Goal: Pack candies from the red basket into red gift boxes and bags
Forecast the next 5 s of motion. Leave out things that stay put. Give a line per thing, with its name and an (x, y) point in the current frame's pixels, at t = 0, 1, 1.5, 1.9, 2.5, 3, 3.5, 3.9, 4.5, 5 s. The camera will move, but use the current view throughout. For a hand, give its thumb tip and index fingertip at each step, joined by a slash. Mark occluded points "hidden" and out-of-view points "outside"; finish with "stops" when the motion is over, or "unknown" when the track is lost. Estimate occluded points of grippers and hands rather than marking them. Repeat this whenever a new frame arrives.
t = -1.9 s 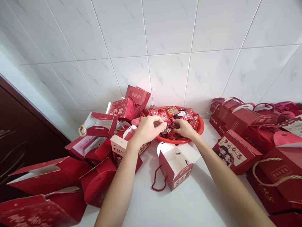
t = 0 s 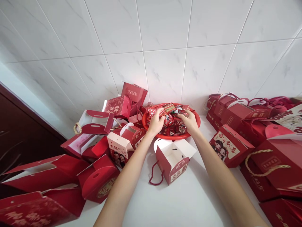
handful of red wrapped candies: (178, 116) (182, 114) (185, 113) (183, 113) (179, 116) (181, 116) (180, 116) (184, 113) (192, 111) (192, 113)
left hand: (164, 116)/(166, 110) (175, 135)/(175, 136) (177, 121)/(174, 125) (172, 114)/(167, 119) (170, 114)/(167, 118) (176, 119)/(175, 119) (169, 115)/(171, 113) (167, 118)/(174, 114) (172, 125)/(171, 118) (174, 121)/(175, 111)
right hand: (178, 114)/(179, 113) (181, 112)/(182, 110) (184, 111)/(186, 109) (183, 112)/(184, 110) (177, 115)/(182, 112) (179, 113)/(183, 110) (178, 107)/(177, 112) (181, 110)/(185, 108) (189, 106)/(193, 106) (192, 109)/(195, 108)

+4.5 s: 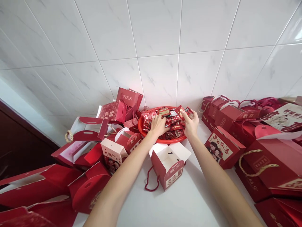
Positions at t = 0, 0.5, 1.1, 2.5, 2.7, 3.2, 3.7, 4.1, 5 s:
handful of red wrapped candies: (186, 114) (186, 116) (188, 118) (197, 112) (197, 114) (182, 119) (166, 165) stops
left hand: (168, 128)/(167, 122) (170, 125)/(170, 114) (167, 121)/(168, 118) (183, 133)/(180, 132) (182, 129)/(178, 128) (164, 140)/(165, 135) (148, 128)/(153, 126) (150, 134)/(155, 127) (156, 137)/(159, 134)
right hand: (182, 110)/(187, 109) (185, 112)/(189, 111) (191, 116)/(190, 117) (201, 107)/(198, 114) (201, 105)/(195, 113) (184, 117)/(182, 124) (173, 127)/(175, 130) (170, 123)/(166, 120) (167, 141)/(168, 139)

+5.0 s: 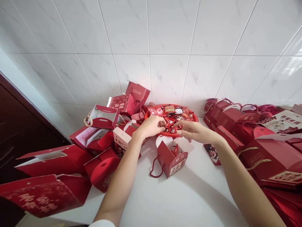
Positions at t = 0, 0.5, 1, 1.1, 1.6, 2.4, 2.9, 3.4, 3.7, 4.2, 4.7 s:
small red gift box with red cord handles: (172, 157) (173, 158) (174, 167) (174, 168) (175, 169) (179, 167) (180, 163) (178, 165) (185, 167) outside (301, 98)
handful of red wrapped candies: (175, 151) (170, 160) (170, 172) (168, 172) hidden hidden hidden hidden hidden hidden hidden
left hand: (163, 129)/(165, 127) (158, 150)/(163, 139) (159, 157)/(170, 142) (162, 156)/(170, 142) (178, 160)/(173, 149) (176, 164)/(171, 153) (170, 160)/(178, 148) (194, 152)/(196, 138) (208, 169)/(215, 150) (199, 152)/(208, 141) (190, 146)/(196, 140)
right hand: (176, 132)/(175, 131) (183, 161)/(182, 144) (186, 177)/(181, 157) (186, 178)/(180, 159) (181, 166)/(182, 154) (192, 158)/(195, 166) (181, 159)/(179, 161) (177, 160)/(178, 156) (192, 148)/(188, 150) outside outside

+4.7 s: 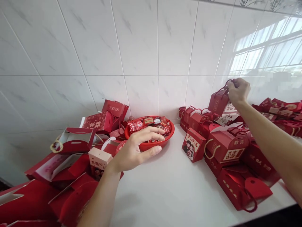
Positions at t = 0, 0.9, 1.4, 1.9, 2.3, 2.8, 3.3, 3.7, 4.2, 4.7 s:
small red gift box with red cord handles: (223, 103) (217, 106) (214, 108) stops
small dark red gift box with tan rope handle: (75, 141) (75, 141) (75, 141) (75, 142) (75, 143) (137, 147) (153, 158) (156, 171) (158, 168) (158, 168)
left hand: (161, 148)/(165, 142) (159, 148)/(162, 146) (157, 148)/(160, 146) (96, 126)/(92, 117) (71, 138)/(70, 138) (126, 133)/(128, 125) (148, 145)/(155, 149) (144, 168)/(147, 155) (149, 161)/(150, 150) (158, 140)/(157, 142)

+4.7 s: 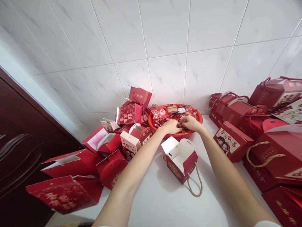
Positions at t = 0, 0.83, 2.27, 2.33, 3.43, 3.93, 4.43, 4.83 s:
left hand: (181, 130)/(180, 132) (177, 123)/(177, 124) (181, 133)/(182, 130) (181, 133)/(182, 131) (180, 120)/(180, 116) (175, 114)/(175, 113) (175, 118)/(179, 116) (169, 118)/(165, 110)

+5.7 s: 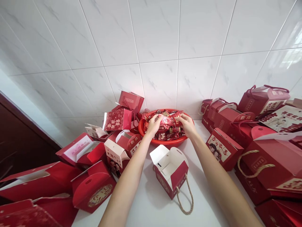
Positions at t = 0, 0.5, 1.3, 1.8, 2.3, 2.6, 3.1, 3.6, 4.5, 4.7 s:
handful of red and gold wrapped candies: (176, 117) (174, 118) (174, 119) (178, 116) (178, 115) (177, 115) (183, 108) (176, 118) (169, 176) (169, 176)
left hand: (163, 116)/(164, 116) (167, 122)/(164, 111) (173, 125)/(173, 122) (144, 120)/(142, 111) (148, 116)/(147, 109) (154, 115)/(155, 110) (160, 123)/(160, 114) (159, 135)/(163, 132) (159, 138)/(160, 139) (168, 137)/(163, 136)
right hand: (175, 117)/(177, 119) (173, 119)/(174, 119) (173, 118)/(174, 118) (179, 113)/(178, 114) (179, 113)/(178, 114) (179, 113)/(177, 114) (186, 106)/(183, 108) (180, 119)/(176, 122) (170, 130)/(168, 131) (175, 133)/(170, 130)

